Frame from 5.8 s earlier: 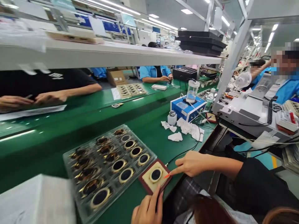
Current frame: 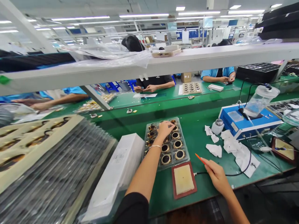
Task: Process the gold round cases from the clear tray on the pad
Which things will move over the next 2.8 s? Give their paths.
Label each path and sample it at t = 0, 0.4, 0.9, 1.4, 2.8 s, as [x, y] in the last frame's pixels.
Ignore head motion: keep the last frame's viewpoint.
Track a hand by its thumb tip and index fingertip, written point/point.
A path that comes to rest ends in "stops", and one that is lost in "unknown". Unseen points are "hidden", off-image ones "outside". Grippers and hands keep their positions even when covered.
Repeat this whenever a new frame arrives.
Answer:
orange stick tool: [203, 161] [202, 160] [212, 153] [207, 178] [181, 164]
gold round case: [173, 122] [174, 120] [185, 146] [182, 207] [166, 186]
left hand: [174, 126]/[174, 126] [175, 121]/[173, 121] [184, 140]/[183, 139] [179, 204]/[183, 177] [172, 190]/[172, 166]
right hand: [207, 166]/[200, 159] [205, 165]/[198, 159] [213, 162]/[210, 152] [192, 204]/[193, 182] [174, 183]/[176, 178]

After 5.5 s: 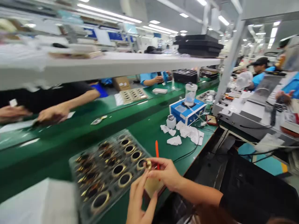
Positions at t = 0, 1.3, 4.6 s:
orange stick tool: [157, 154] [150, 173] [168, 152]
gold round case: [149, 165] [154, 182] hidden
left hand: [152, 197]/[150, 178] [136, 208]/[140, 196] unknown
right hand: [141, 185]/[141, 167] [159, 185]/[148, 186] outside/[106, 212]

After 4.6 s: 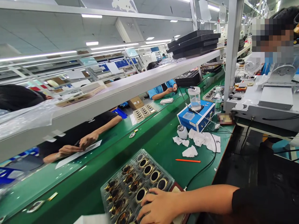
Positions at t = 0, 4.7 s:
orange stick tool: [188, 161] [188, 191]
right hand: outside [194, 193]/[185, 192]

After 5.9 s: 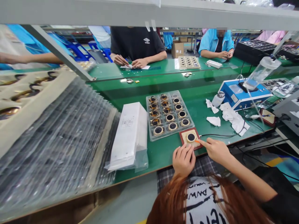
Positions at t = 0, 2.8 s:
orange stick tool: [198, 141] [162, 95]
gold round case: [191, 137] [173, 96]
right hand: [206, 146]/[198, 141] [162, 102]/[164, 101]

